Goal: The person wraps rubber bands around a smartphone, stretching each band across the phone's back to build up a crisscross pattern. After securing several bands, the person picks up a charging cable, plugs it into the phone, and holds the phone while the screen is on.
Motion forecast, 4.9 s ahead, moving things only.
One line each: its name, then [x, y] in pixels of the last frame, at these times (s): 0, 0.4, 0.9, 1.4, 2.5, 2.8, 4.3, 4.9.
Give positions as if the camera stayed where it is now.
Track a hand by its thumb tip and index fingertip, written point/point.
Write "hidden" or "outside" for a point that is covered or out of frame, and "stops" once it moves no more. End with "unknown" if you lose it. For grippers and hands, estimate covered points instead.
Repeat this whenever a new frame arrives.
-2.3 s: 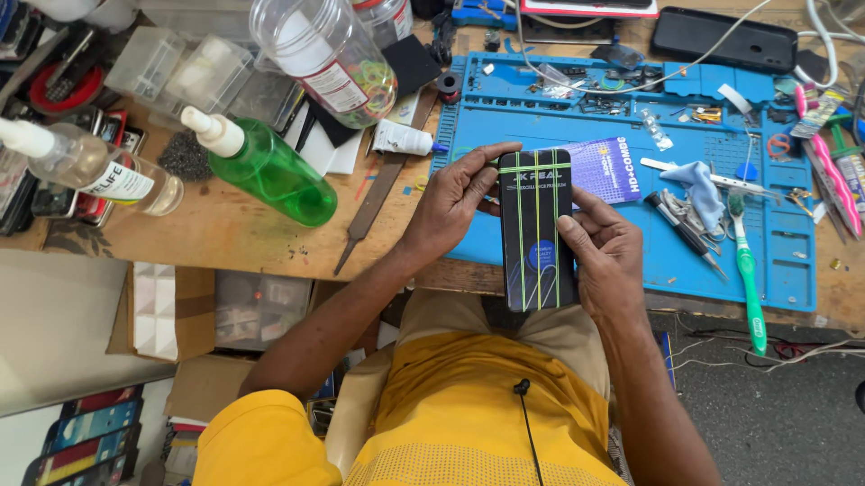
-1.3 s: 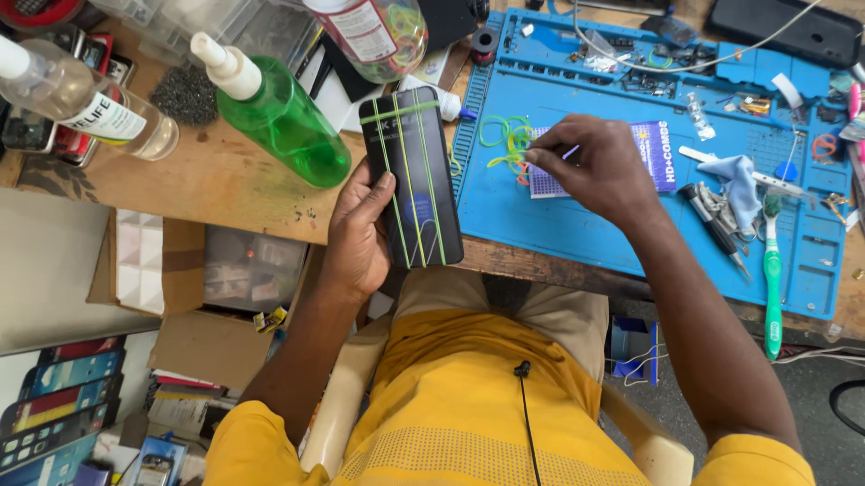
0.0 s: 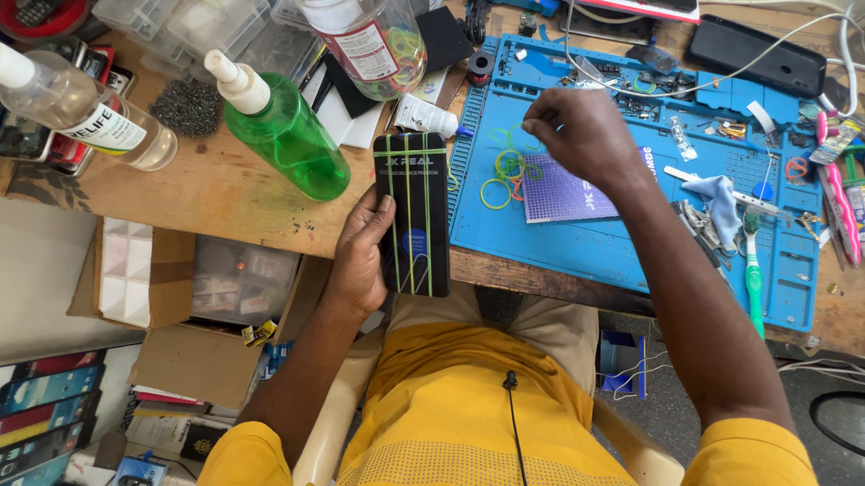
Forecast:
black smartphone: [412, 213] [445, 198] [505, 197] [470, 210] [446, 216] [523, 200] [495, 187] [493, 189]
green rubber band: [511, 139] [543, 100] [560, 130] hidden hidden [567, 143] [507, 180] [501, 183]
left hand: [396, 194]/[411, 172] [426, 174]/[441, 146] [496, 190]/[501, 136] [456, 209]/[463, 159] [442, 204]/[438, 180] [505, 205]/[506, 183] [482, 165]/[485, 148] [483, 152]/[489, 154]
right hand: [526, 126]/[527, 120] [560, 112]/[565, 86] [567, 134]/[582, 106] [582, 227]/[573, 207] [557, 108]/[554, 110] [593, 157]/[595, 155] [524, 217]/[521, 216] [523, 215]/[508, 219]

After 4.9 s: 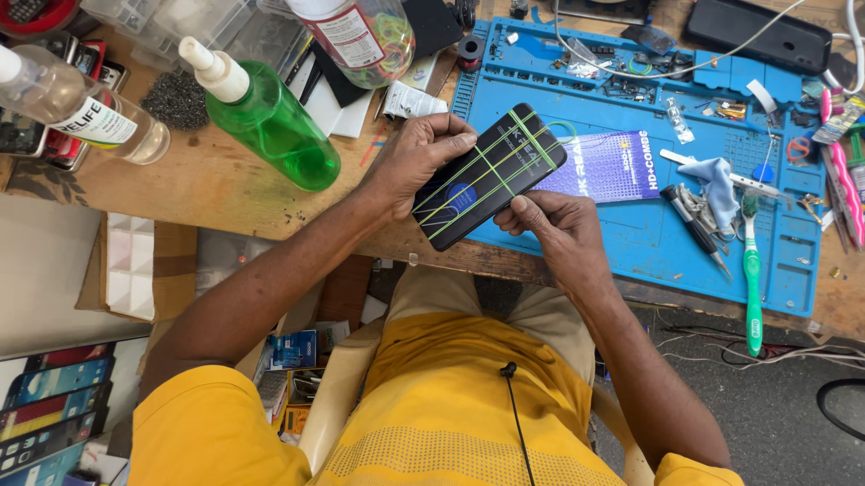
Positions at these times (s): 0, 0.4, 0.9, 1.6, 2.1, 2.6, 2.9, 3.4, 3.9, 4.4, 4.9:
black smartphone: [487, 177] [482, 185] [444, 138] [509, 238] [483, 174] [457, 143] [472, 155] [552, 283] [488, 176] [494, 196] [527, 225]
green rubber band: [495, 170] [487, 180] [581, 269] [544, 301] [523, 248] [534, 264] [550, 265] [535, 260] [521, 256] [546, 279] [515, 227]
left hand: [476, 139]/[482, 141] [483, 185]/[489, 146] [451, 152]/[452, 131] [487, 246]/[494, 213] [496, 209]/[508, 174] [460, 156]/[464, 133] [477, 179]/[482, 150] [505, 270]/[526, 246] [499, 198]/[503, 168] [502, 221]/[512, 177] [522, 260]/[536, 216]
right hand: [517, 202]/[503, 207] [514, 212]/[503, 216] [725, 385]/[707, 372] [758, 273]/[587, 231] [561, 344]/[545, 301] [595, 380]/[591, 357] [710, 356]/[639, 351] [498, 354]/[494, 290] [546, 353]/[547, 333] [694, 335]/[624, 300] [504, 302]/[517, 267]

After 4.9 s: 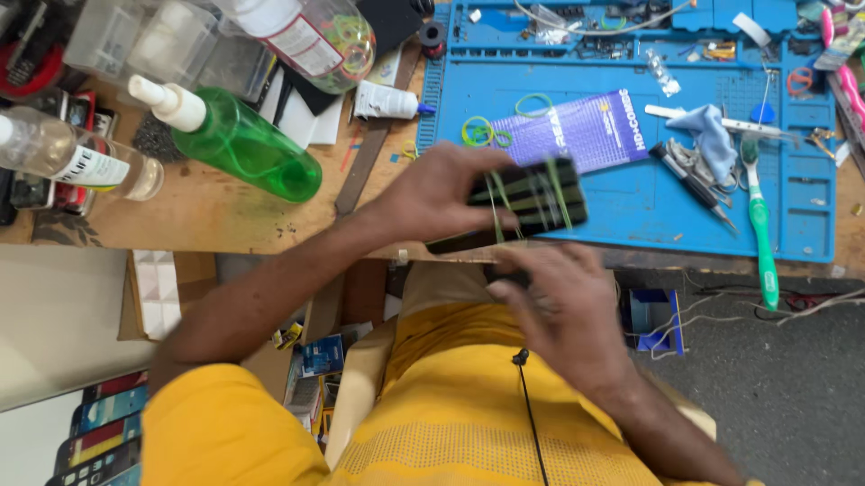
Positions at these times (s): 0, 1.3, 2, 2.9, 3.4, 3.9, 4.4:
black smartphone: [514, 205] [493, 184] [396, 186] [404, 183] [464, 201] [450, 208] [458, 216]
green rubber band: [500, 209] [495, 170] [386, 175] [396, 169] [465, 188] [449, 194] [459, 212]
green rubber band: hidden hidden [486, 131] [498, 129] [491, 127] [517, 124] [495, 162]
left hand: [514, 241]/[522, 195] [439, 159]/[464, 151] [360, 189]/[365, 171] [365, 184]/[373, 163] [431, 162]/[472, 146] [424, 164]/[465, 138] [440, 187]/[482, 167]
right hand: [499, 286]/[507, 250] [532, 205]/[541, 167] [507, 97]/[509, 93] [509, 129]/[510, 121] [499, 126]/[504, 120] [507, 129]/[514, 140] [516, 139]/[509, 159]

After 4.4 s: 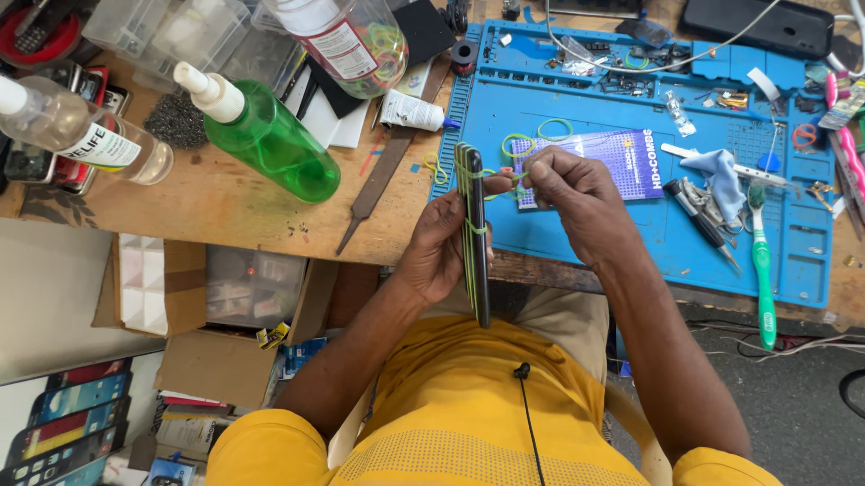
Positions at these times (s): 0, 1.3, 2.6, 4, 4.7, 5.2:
black smartphone: [473, 232] [522, 182] [533, 187] [528, 177] [481, 124] [545, 261]
green rubber band: [474, 228] hidden hidden [496, 193] [459, 171] [464, 192]
green rubber band: [511, 182] [561, 150] [546, 166] [528, 177] [570, 261] [565, 315]
twisted green rubber band: [522, 185] [575, 149] hidden hidden [551, 170] [551, 170]
left hand: [460, 202]/[501, 186] [507, 174]/[503, 156] [514, 185]/[525, 167] [520, 175]/[518, 146] [489, 151]/[485, 126] [515, 264]/[515, 232]
right hand: [537, 162]/[526, 180] [576, 155]/[581, 147] [561, 169]/[566, 161] [543, 204]/[533, 208] [668, 366]/[652, 389] [788, 327]/[605, 256]

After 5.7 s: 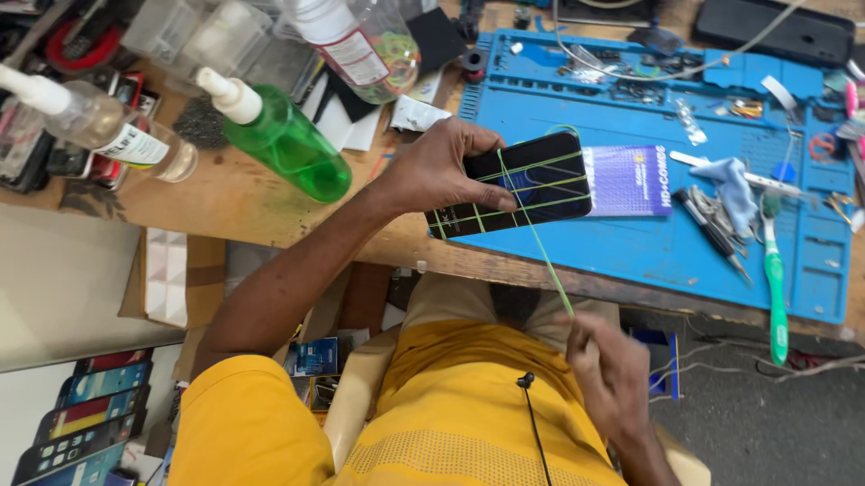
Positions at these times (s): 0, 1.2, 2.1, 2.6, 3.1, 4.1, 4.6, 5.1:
black smartphone: [511, 185] [529, 200] [505, 204] [524, 216] [540, 226] [542, 234] [499, 234] [409, 207]
green rubber band: [477, 216] [491, 230] [501, 249] [512, 256] [521, 261] [527, 265] [489, 262] [414, 237]
green rubber band: [543, 257] [536, 243] [553, 297] [545, 262] [536, 225] [539, 231] [499, 232] [412, 206]
left hand: [520, 218]/[519, 187] [532, 238]/[539, 194] [505, 222]/[502, 187] [497, 304]/[494, 260] [542, 231]/[549, 201] [529, 228]/[506, 202] [478, 232]/[484, 219] [378, 194]/[390, 168]
right hand: [571, 345]/[557, 313] [540, 324]/[546, 286] [699, 333]/[625, 315] [556, 323]/[524, 284] [570, 261]/[583, 255] [574, 236]/[612, 185] [561, 231]/[585, 180] [503, 182]/[507, 171]

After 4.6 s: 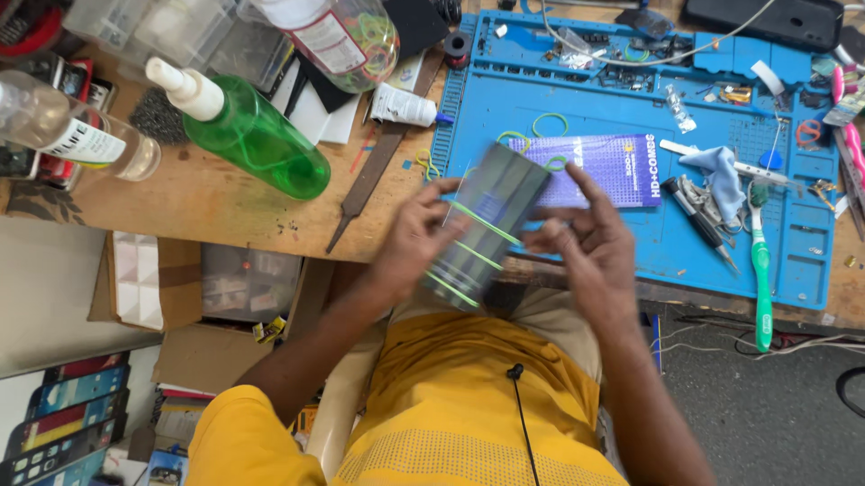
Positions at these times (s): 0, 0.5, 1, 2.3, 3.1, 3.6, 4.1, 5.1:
black smartphone: [487, 227] [392, 201] [481, 176] [456, 184] [427, 215] [428, 215] [493, 225] [477, 209]
green rubber band: [477, 255] [399, 232] [463, 196] [431, 214] [400, 244] [404, 246] [468, 261] [444, 245]
green rubber band: [487, 224] [396, 200] hidden [455, 195] [421, 227] [425, 228] [488, 245] [465, 226]
yellow rubber band: hidden [481, 181] [533, 88] [490, 163] [532, 120] [541, 122] [552, 124] [552, 124]
orange rubber band: [502, 172] [502, 172] [502, 172] [502, 172] [502, 172] [504, 158] [520, 155] [571, 143]
left hand: [464, 225]/[471, 211] [359, 188]/[371, 160] [461, 183]/[464, 166] [450, 163]/[458, 134] [415, 196]/[422, 175] [420, 195]/[428, 176] [462, 193]/[489, 173] [470, 168]/[471, 144]
right hand: [549, 222]/[573, 168] [489, 171]/[493, 160] [559, 112]/[563, 88] [518, 204]/[523, 204] [544, 125]/[545, 124] [513, 151]/[513, 144] [531, 168]/[528, 170] [586, 162]/[580, 136]

